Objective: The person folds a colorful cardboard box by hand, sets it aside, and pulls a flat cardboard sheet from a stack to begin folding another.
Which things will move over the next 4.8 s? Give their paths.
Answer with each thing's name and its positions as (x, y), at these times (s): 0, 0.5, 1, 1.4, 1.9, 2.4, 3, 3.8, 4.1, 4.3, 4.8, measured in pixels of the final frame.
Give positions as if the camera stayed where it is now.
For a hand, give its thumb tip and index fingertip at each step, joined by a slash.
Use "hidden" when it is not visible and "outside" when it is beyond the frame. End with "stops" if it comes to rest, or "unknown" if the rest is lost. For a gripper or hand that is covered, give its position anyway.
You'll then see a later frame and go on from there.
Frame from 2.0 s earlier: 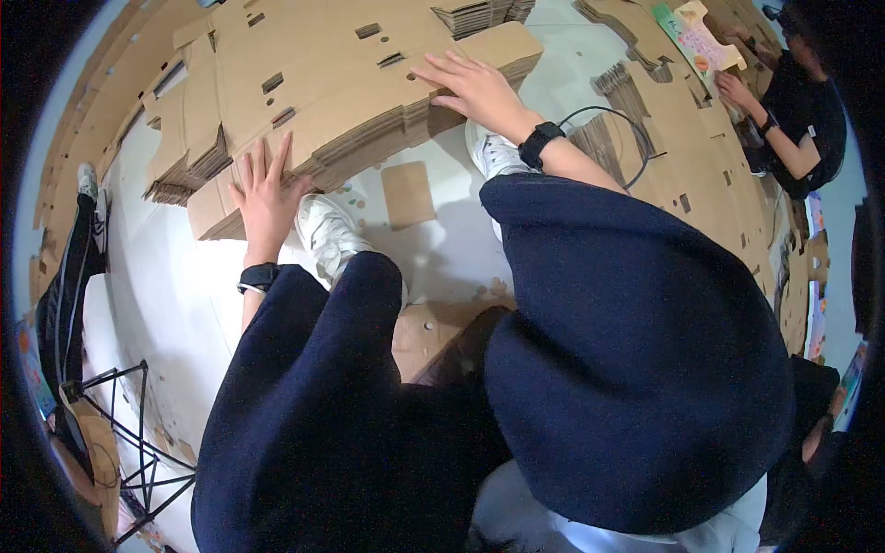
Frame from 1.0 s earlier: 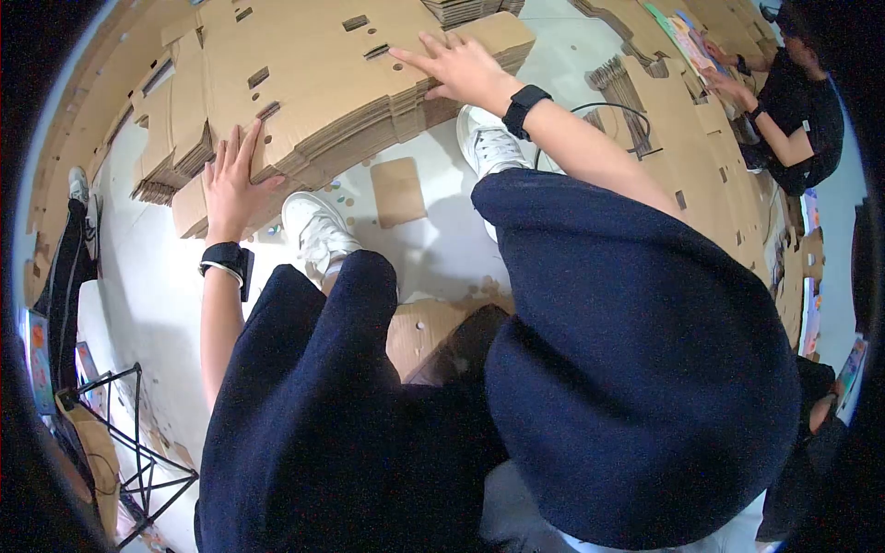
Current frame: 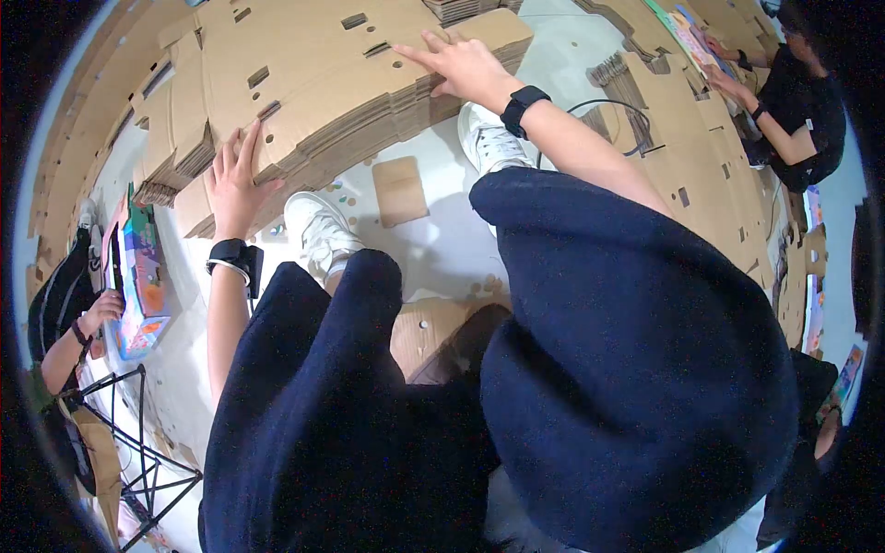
colorful printed cardboard box: (134, 276) (134, 276) (134, 276) (117, 264) (117, 286) (152, 316) (190, 399) hidden hidden outside (328, 187)
left hand: (271, 183)/(257, 123) (262, 188)/(235, 155) (192, 270)/(174, 266) (171, 294)/(146, 284) (192, 324)/(170, 305) (193, 327)/(165, 327) (248, 360)/(240, 363) (153, 361)/(144, 351) (168, 218)/(155, 180) (313, 136)/(312, 97) (389, 232)/(345, 204)
right hand: (436, 90)/(395, 45) (488, 65)/(490, 32) (439, 28)/(433, 12) (237, 377)/(262, 369) (270, 352)/(310, 335) (302, 381)/(315, 351) (334, 364)/(331, 342) (321, 350)/(313, 338) (254, 346)/(194, 344) (296, 205)/(261, 190) (491, 176)/(488, 131)

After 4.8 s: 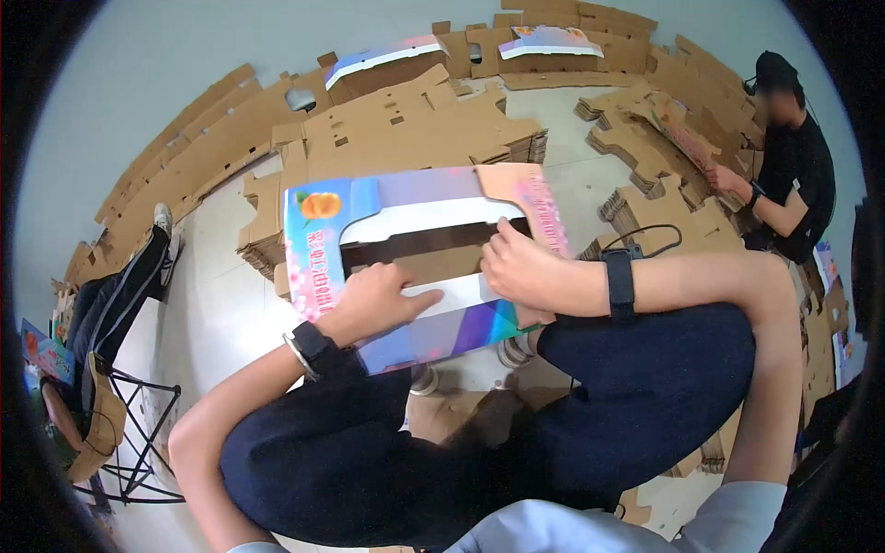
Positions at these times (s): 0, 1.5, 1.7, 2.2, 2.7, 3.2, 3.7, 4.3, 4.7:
colorful printed cardboard box: (423, 263) (416, 245) (415, 238) (425, 234) (436, 238) (437, 250) stops
left hand: (440, 299)/(418, 288) (409, 268)/(383, 292) (406, 259)/(383, 289) (406, 256)/(382, 282) (421, 264)/(400, 280) (432, 285)/(413, 293) (425, 283)/(407, 289) stops
right hand: (498, 282)/(497, 257) (500, 289)/(497, 281) (501, 279)/(499, 270) (514, 282)/(511, 271) (429, 341)/(425, 324) (442, 362)/(427, 351) (452, 377)/(423, 355) (466, 380)/(419, 360) (453, 426)/(424, 435)

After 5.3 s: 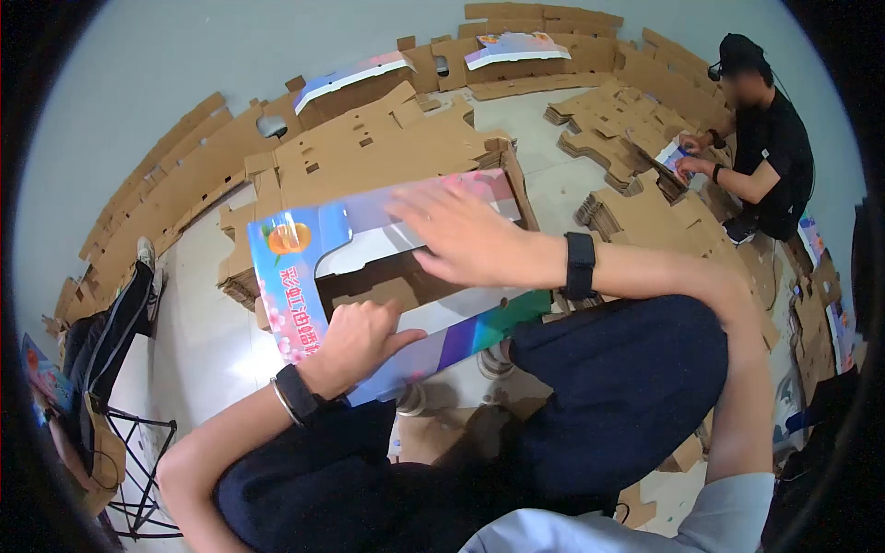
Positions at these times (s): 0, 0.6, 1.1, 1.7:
left hand: (421, 334)/(388, 327) (444, 333)/(414, 315) (444, 343)/(419, 321) (446, 342)/(419, 320)
right hand: (423, 254)/(397, 211) (387, 202)/(372, 161) (384, 194)/(381, 172) (371, 204)/(355, 178)

